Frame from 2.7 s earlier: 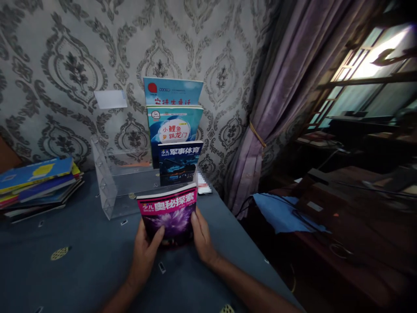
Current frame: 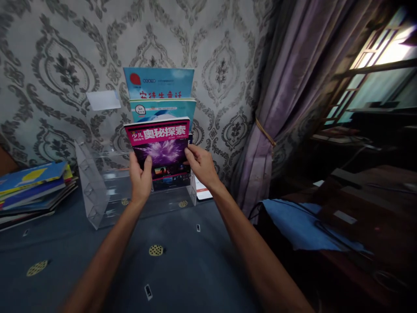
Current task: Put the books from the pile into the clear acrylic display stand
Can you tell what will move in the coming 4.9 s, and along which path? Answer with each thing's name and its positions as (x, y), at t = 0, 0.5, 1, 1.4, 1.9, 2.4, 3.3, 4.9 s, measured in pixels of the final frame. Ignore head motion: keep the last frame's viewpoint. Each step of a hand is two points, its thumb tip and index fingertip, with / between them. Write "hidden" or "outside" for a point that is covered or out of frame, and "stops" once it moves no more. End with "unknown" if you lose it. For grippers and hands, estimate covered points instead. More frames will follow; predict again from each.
magenta book with purple starburst cover: (162, 150) (168, 155) (171, 163) stops
left hand: (150, 153)/(146, 150) (151, 158)/(149, 159) (153, 163)/(150, 161) (153, 165)/(150, 164) (153, 166)/(150, 165) (153, 166)/(151, 165) (152, 167)/(151, 166) (84, 141)/(76, 130)
right hand: (185, 149)/(180, 155) (191, 152)/(193, 160) (193, 161)/(191, 165) (193, 161)/(188, 157) (194, 162)/(190, 162) (195, 164)/(191, 164) (195, 162)/(189, 162) (190, 161)/(193, 168)

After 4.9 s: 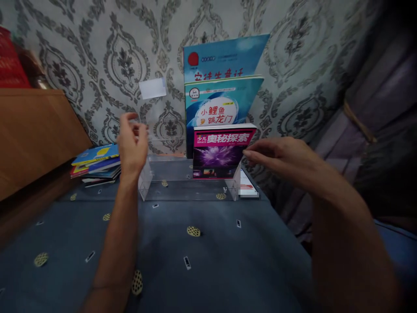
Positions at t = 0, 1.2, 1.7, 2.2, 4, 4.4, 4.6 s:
blue book with yellow heart cover: (98, 154) hidden hidden (102, 154) (109, 213) (107, 226) (108, 235)
right hand: (245, 152)/(245, 160) (146, 249)/(146, 237) (146, 250)/(146, 237) (148, 249)/(148, 238) (148, 248)/(144, 237) (149, 244)/(149, 233) (151, 240)/(153, 229)

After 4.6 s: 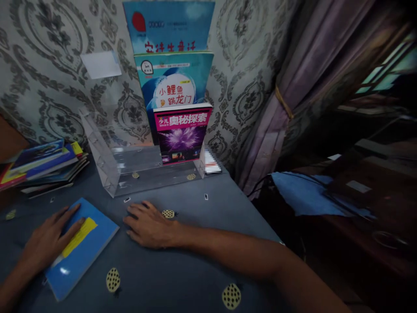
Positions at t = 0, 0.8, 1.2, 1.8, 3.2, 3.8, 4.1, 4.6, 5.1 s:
blue book with yellow heart cover: (76, 244) (113, 253) (142, 246) (171, 232) (174, 228) stops
left hand: (78, 219)/(77, 206) (113, 232)/(116, 211) (146, 222)/(148, 203) (174, 207)/(173, 191) (166, 212)/(168, 199) (160, 214)/(165, 209) (162, 213)/(166, 207) (163, 211)/(164, 198) (163, 211)/(164, 199)
right hand: (125, 234)/(127, 223) (155, 216)/(152, 206) (169, 208)/(162, 201) (184, 195)/(178, 193) (174, 204)/(167, 199) (164, 206)/(150, 199) (165, 204)/(151, 196) (168, 201)/(163, 191) (177, 198)/(171, 187)

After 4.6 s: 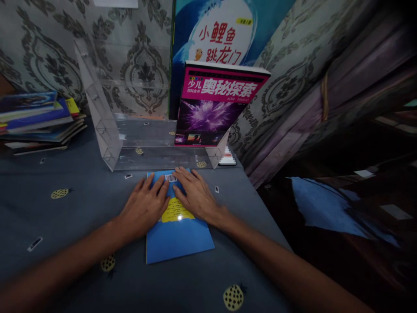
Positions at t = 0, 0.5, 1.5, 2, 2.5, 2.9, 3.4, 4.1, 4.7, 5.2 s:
left hand: (167, 196)/(169, 182) (167, 197)/(168, 182) (186, 191)/(192, 180) (191, 203)/(197, 193) (194, 219)/(204, 210) (196, 238)/(211, 234) (195, 246)/(214, 244) (182, 211)/(192, 205) stops
right hand: (174, 187)/(169, 174) (185, 185)/(179, 172) (194, 169)/(183, 164) (192, 172)/(183, 167) (190, 176)/(182, 169) (191, 176)/(183, 170) (190, 178)/(181, 171) (186, 189)/(177, 181) (170, 279)/(148, 256) outside/(150, 280)

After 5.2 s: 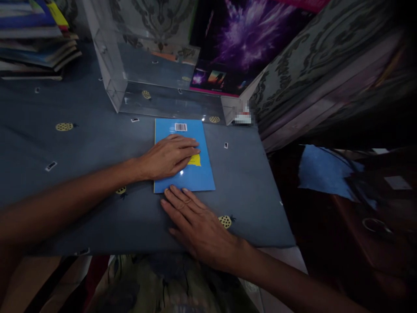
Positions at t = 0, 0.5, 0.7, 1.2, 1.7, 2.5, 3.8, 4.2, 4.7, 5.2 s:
blue book with yellow heart cover: (182, 153) (182, 153) (184, 156) (182, 159) (181, 159) (178, 219) (181, 151) (181, 156) (179, 159) (179, 159)
left hand: (191, 157)/(201, 153) (192, 158)/(201, 153) (192, 158)/(200, 154) (202, 145)/(206, 132) (183, 135)/(188, 125) (179, 189)/(190, 171) (166, 148)/(169, 151) (163, 148)/(148, 155) (158, 141)/(161, 129) (158, 141)/(162, 126)
right hand: (168, 227)/(159, 204) (202, 216)/(188, 198) (214, 212)/(197, 194) (212, 213)/(198, 199) (205, 200)/(197, 181) (210, 259)/(195, 245) (200, 162)/(196, 164) (194, 160)/(203, 167) (176, 154)/(168, 142) (185, 138)/(175, 124)

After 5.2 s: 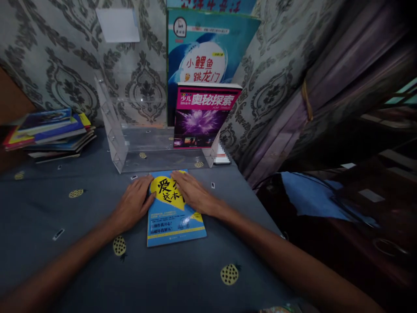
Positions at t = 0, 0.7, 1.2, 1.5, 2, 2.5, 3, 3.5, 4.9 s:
left hand: (153, 193)/(156, 179) (159, 190)/(164, 178) (173, 179)/(180, 175) (172, 180)/(182, 174) (177, 186)/(185, 181) (183, 198)/(194, 195) (186, 223)/(199, 221) (184, 235)/(201, 233) (182, 210)/(184, 221)
right hand: (176, 187)/(167, 175) (190, 172)/(181, 167) (190, 173)/(180, 167) (190, 173)/(179, 167) (189, 173)/(179, 169) (190, 174)/(179, 170) (189, 176)/(179, 171) (185, 185)/(176, 178) (148, 291)/(139, 258)

